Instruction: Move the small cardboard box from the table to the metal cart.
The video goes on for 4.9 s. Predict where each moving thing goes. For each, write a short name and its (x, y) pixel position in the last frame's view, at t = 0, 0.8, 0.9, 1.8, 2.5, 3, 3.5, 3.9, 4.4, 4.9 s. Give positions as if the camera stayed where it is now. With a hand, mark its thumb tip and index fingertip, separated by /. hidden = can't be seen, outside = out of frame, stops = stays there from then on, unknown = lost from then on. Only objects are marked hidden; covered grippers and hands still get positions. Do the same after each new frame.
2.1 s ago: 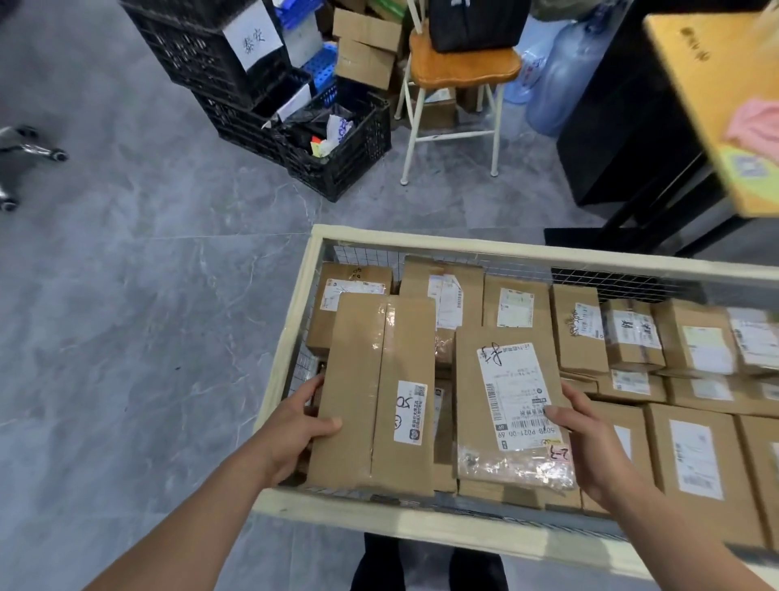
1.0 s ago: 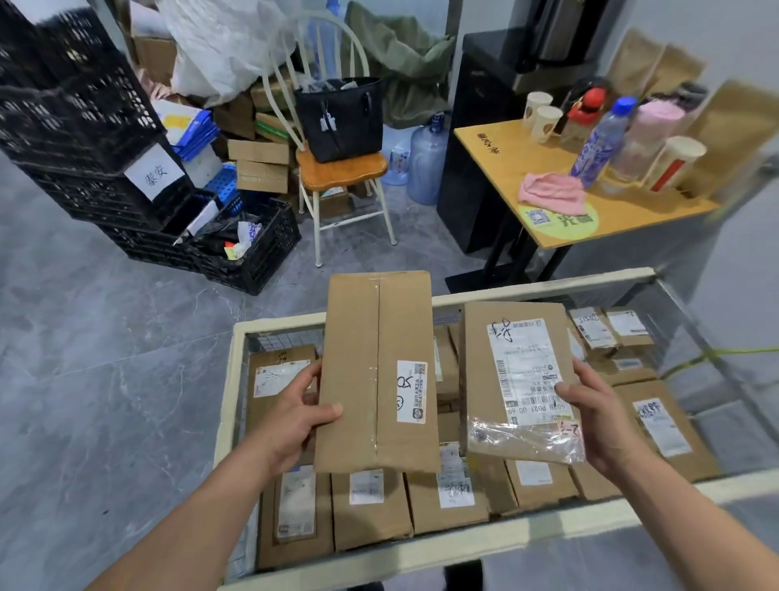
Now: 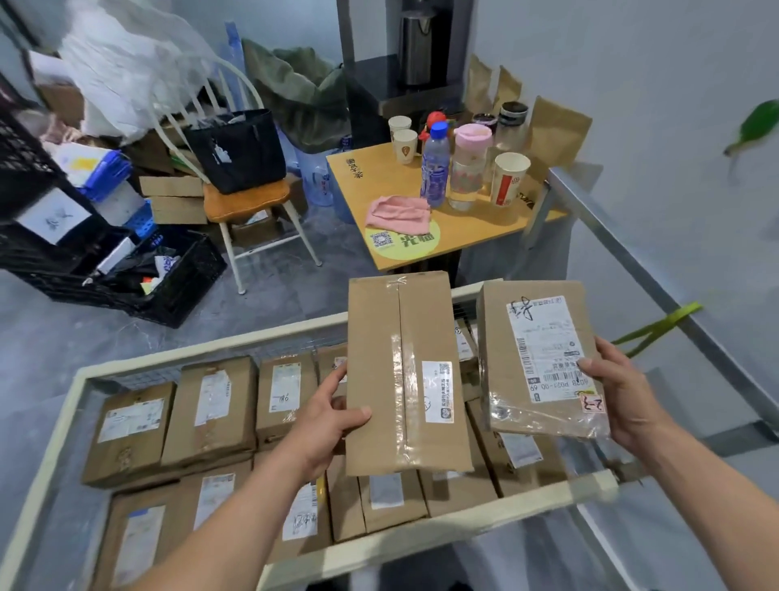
long flat cardboard box with center seam and small label: (404, 373) (422, 378) (426, 400) (435, 440) (455, 431) (458, 434) (483, 431) (483, 431) (483, 431) hidden
wide cardboard box with large label and shiny taped end: (542, 357) (524, 381) (521, 393) (520, 421) (521, 428) (523, 426) (531, 421) stops
left hand: (369, 415)/(356, 363) (390, 419)/(380, 377) (397, 438)/(385, 397) (413, 471)/(404, 438) (435, 471)/(428, 436) (435, 466)/(431, 446) (468, 395)/(451, 385) (569, 385)/(552, 352) outside unknown
right hand: (574, 369)/(574, 337) (550, 386)/(546, 358) (543, 396)/(540, 370) (542, 422)/(540, 398) (537, 422)/(534, 396) (538, 418)/(544, 400) (539, 395)/(551, 379) (644, 403)/(675, 377) outside unknown

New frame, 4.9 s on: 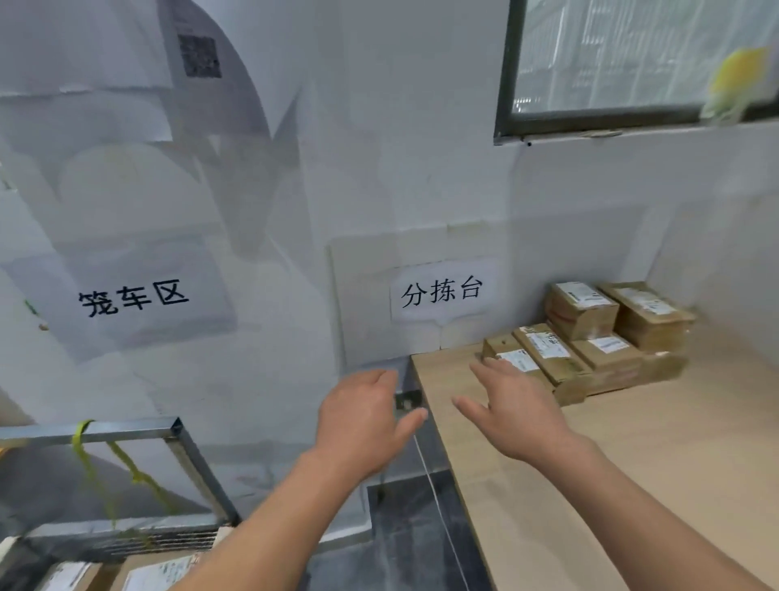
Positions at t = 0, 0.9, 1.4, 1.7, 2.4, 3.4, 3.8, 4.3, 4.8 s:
narrow cardboard box with a hole: (514, 363) (514, 363) (514, 363) (516, 365) (498, 376) (495, 449) (494, 449) (492, 449) (497, 445)
cardboard box with green tape and barcode: (551, 357) (551, 357) (551, 357) (548, 353) (536, 372) (549, 461) (550, 464) (551, 473) (558, 470)
left hand: (425, 404)/(398, 374) (513, 351)/(502, 340) (519, 361)/(516, 349) (516, 360)/(515, 352) (498, 368)/(497, 363) (492, 445)/(490, 420) (490, 451)/(489, 433) (485, 445)/(485, 431) (487, 449)/(486, 419)
right hand: (456, 392)/(473, 373) (554, 360)/(567, 366) (545, 361)/(557, 361) (538, 362)/(551, 364) (524, 377)/(552, 366) (531, 473)/(555, 474) (553, 460)/(560, 469) (564, 475)/(570, 483) (560, 464)/(564, 459)

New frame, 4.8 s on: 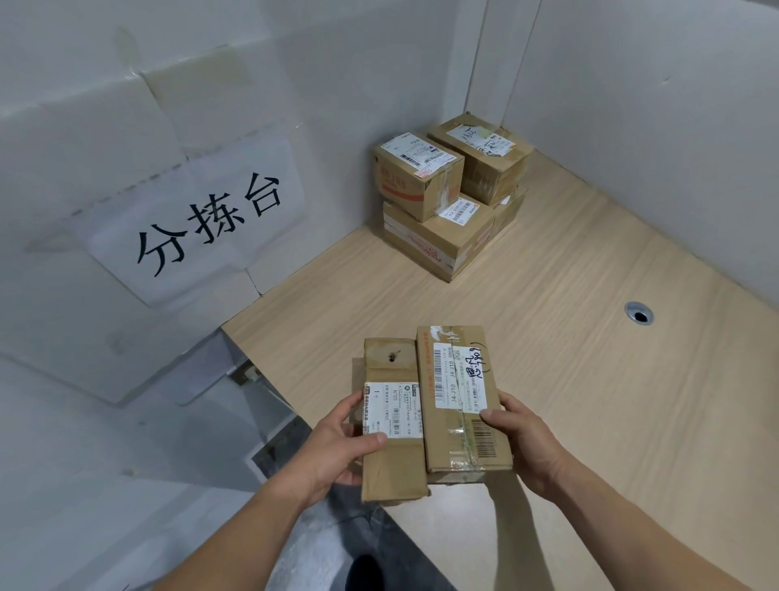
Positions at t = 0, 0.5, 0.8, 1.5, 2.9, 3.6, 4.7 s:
narrow cardboard box with a hole: (393, 418) (378, 428) (382, 433) (308, 402) hidden hidden outside
cardboard box with green tape and barcode: (463, 400) (473, 420) (467, 423) (437, 351) hidden hidden outside
left hand: (387, 443)/(368, 393) (372, 456)/(356, 398) (375, 462)/(358, 401) (305, 444)/(269, 362) unknown
right hand: (478, 418)/(471, 393) (494, 447)/(493, 394) (482, 425)/(485, 407) (461, 366)/(466, 315) unknown

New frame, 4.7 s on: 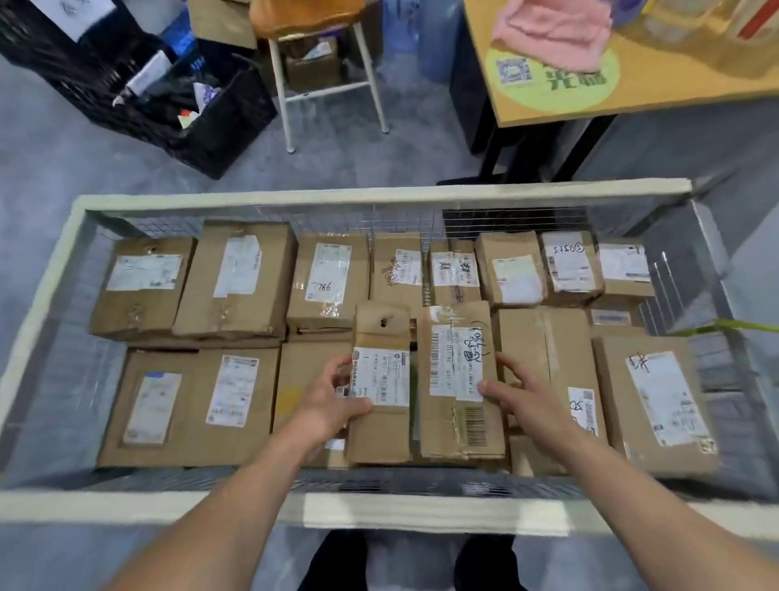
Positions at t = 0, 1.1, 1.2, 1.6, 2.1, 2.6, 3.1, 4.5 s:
narrow cardboard box with a hole: (380, 383) (387, 404) (392, 421) (392, 421) (392, 421) hidden hidden hidden
cardboard box with green tape and barcode: (460, 379) (451, 400) (454, 408) (454, 408) (454, 408) hidden hidden hidden
left hand: (369, 403)/(357, 357) (379, 407)/(366, 368) (387, 391)/(370, 358) (532, 300)/(509, 213) unknown
right hand: (480, 385)/(490, 356) (472, 415)/(469, 384) (481, 413)/(471, 385) (601, 333)/(629, 283) unknown

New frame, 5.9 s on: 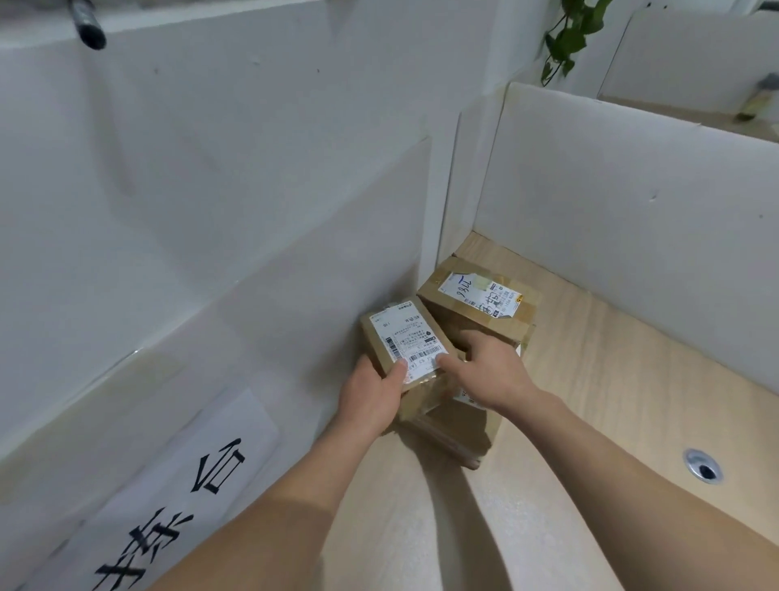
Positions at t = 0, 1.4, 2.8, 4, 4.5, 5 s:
small cardboard box with red stripe and white label: (409, 349) (406, 528) stops
worn cardboard box with torn label marked 7786: (481, 305) (481, 305) (474, 307) (594, 440) (580, 571) (563, 563)
left hand: (402, 359)/(385, 357) (391, 574)/(381, 511) (457, 332)/(463, 331) (588, 486)/(589, 453) outside (543, 589)/(548, 569)
right hand: (435, 353)/(450, 350) (456, 550)/(440, 528) (482, 330)/(513, 278) (599, 528)/(666, 441) outside (628, 582)/outside

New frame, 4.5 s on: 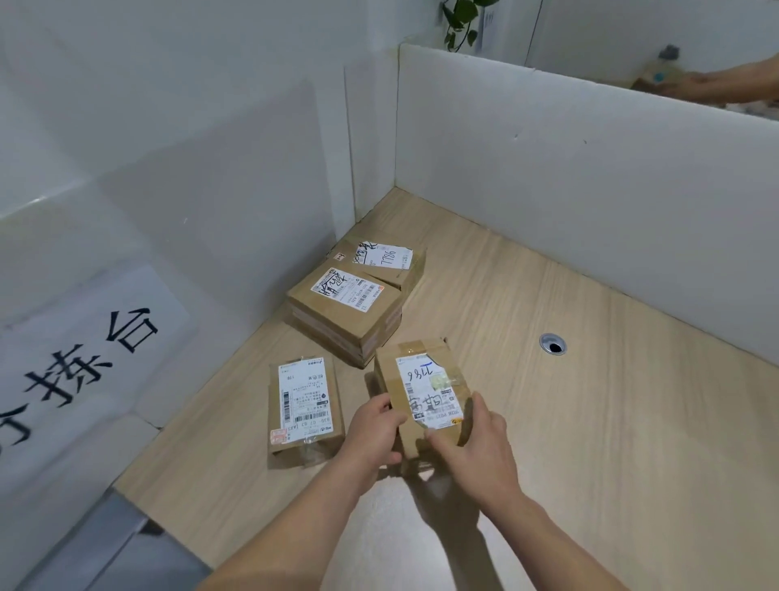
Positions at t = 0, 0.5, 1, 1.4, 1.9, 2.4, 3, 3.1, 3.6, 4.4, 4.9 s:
small cardboard box with red stripe and white label: (306, 406) (306, 406) (306, 406) (313, 413) (325, 411) (346, 410) (345, 426) (341, 429) (232, 457) outside hidden
worn cardboard box with torn label marked 7786: (425, 396) (417, 395) (421, 383) (418, 387) (385, 409) (400, 410) (413, 431) (422, 437) (400, 421) hidden hidden
left hand: (408, 415)/(419, 397) (394, 406)/(396, 392) (386, 394)/(393, 377) (289, 372)/(284, 350) (294, 411)/(293, 405) (309, 415)/(301, 383) (319, 444)/(309, 406) (320, 456)/(303, 413) (193, 572)/(161, 491) unknown
right hand: (426, 431)/(458, 399) (457, 398)/(446, 411) (453, 384)/(449, 393) (451, 384)/(439, 381) (417, 401)/(407, 402) (426, 410)/(417, 407) (435, 432)/(428, 420) (442, 436)/(433, 422) (424, 404)/(408, 391) outside unknown

